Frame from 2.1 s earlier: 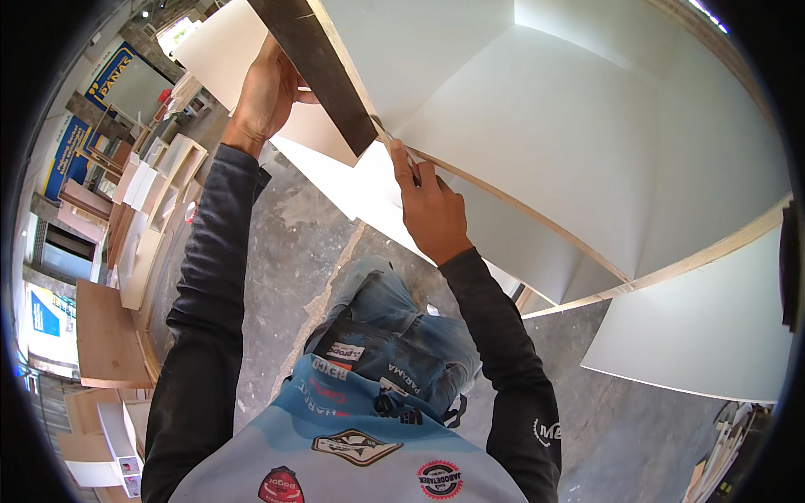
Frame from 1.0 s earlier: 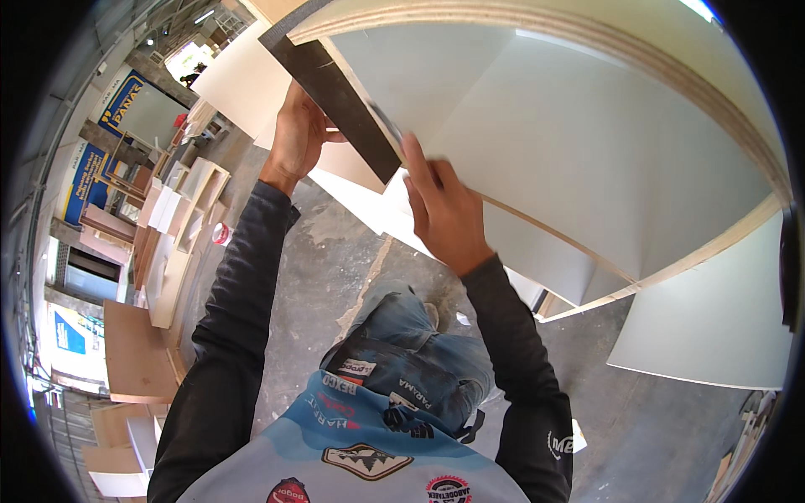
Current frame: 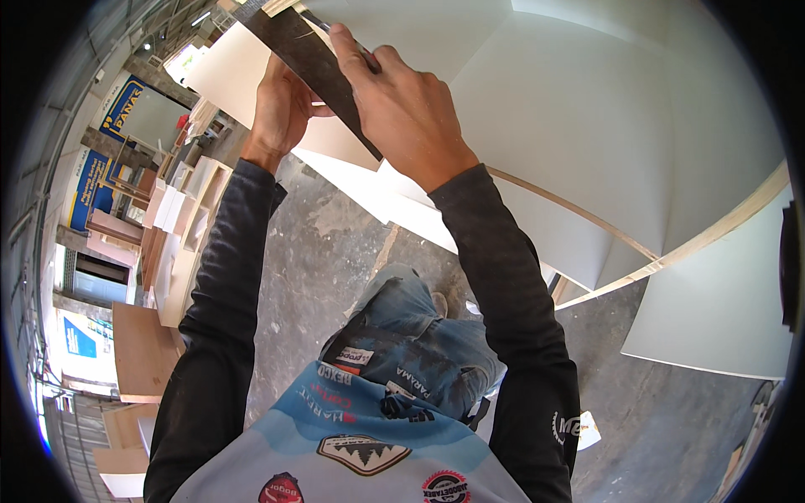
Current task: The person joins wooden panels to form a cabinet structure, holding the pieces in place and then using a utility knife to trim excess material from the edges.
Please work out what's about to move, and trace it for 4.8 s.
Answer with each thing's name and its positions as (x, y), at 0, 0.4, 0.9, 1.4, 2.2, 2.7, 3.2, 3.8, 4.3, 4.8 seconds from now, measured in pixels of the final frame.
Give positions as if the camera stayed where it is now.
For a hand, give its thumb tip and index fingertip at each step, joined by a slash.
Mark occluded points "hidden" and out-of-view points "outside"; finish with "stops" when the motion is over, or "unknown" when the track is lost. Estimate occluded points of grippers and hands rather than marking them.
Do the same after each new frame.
red utility knife: (350, 44) (384, 99) (416, 149) (431, 212) (370, 69) (436, 208) (385, 110) (413, 158) (451, 227) (310, 55)
left hand: (284, 48)/(331, 47) (282, 47)/(332, 52) (282, 47)/(331, 54) (279, 56)/(325, 60) (287, 48)/(334, 53) (283, 52)/(326, 56) (290, 57)/(332, 62) (284, 58)/(326, 62) (261, 54)/(327, 60) (261, 20)/(308, 25)
right hand: (362, 90)/(348, 35) (402, 138)/(383, 90) (432, 182)/(415, 141) (441, 241)/(427, 206) (390, 112)/(370, 59) (443, 224)/(428, 193) (400, 143)/(381, 97) (421, 184)/(407, 145) (443, 247)/(451, 210) (294, 85)/(313, 54)

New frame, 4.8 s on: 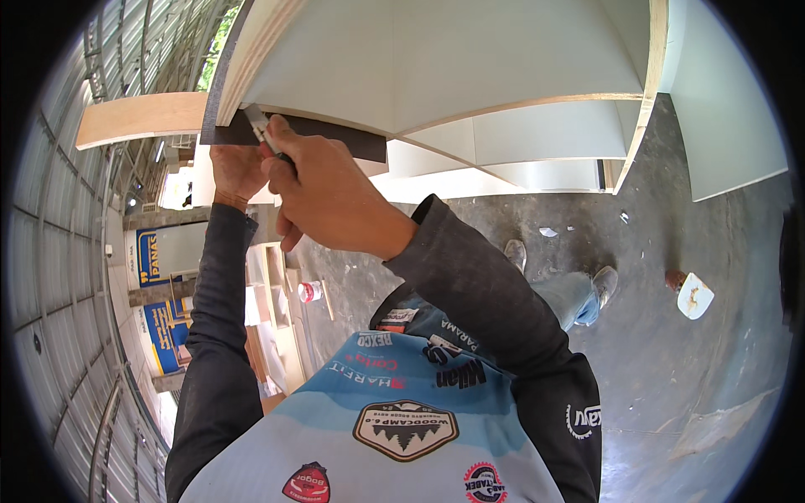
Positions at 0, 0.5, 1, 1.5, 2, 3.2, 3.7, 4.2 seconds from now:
red utility knife: (269, 138) (256, 155) (257, 150) (254, 156) (255, 164) (249, 125) (332, 131) (323, 141)
narrow plywood board: (153, 117) (182, 103) (196, 93) (205, 89) (208, 90) (220, 79) (208, 98) (191, 123)
left hand: (214, 133)/(251, 111) (236, 115)/(283, 103) (246, 103)/(309, 99) (250, 103)/(309, 99) (259, 103)/(302, 101) (252, 108)/(327, 103) (245, 121)/(315, 107) (224, 135)/(299, 111)
right hand: (274, 165)/(271, 134) (248, 174)/(264, 141) (250, 171)/(264, 130) (249, 187)/(265, 139) (255, 203)/(269, 151) (265, 167)/(249, 102) (358, 158)/(303, 126) (346, 164)/(293, 133)

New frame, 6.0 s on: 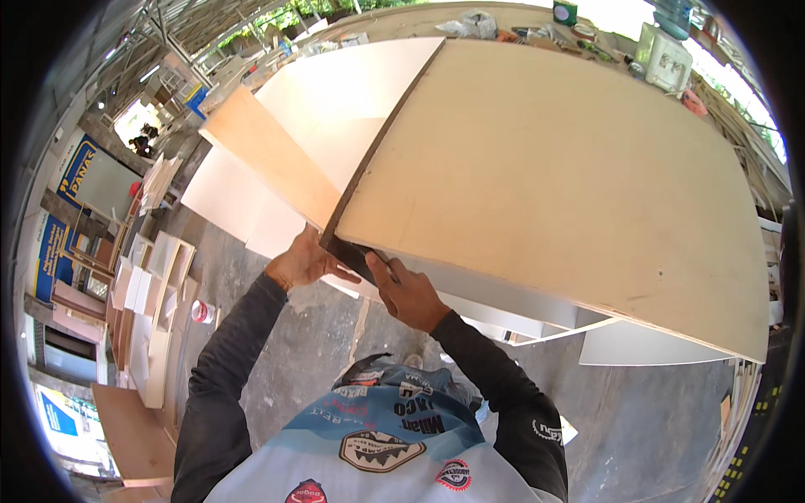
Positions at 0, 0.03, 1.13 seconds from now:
red utility knife: (384, 265) (385, 265) (528, 146)
narrow plywood board: (279, 162) (283, 161) (389, 141)
left hand: (314, 207)/(360, 222) (316, 207)/(362, 221) (385, 107)/(403, 116)
right hand: (382, 286)/(370, 252) (385, 287)/(372, 253) (518, 126)/(529, 113)

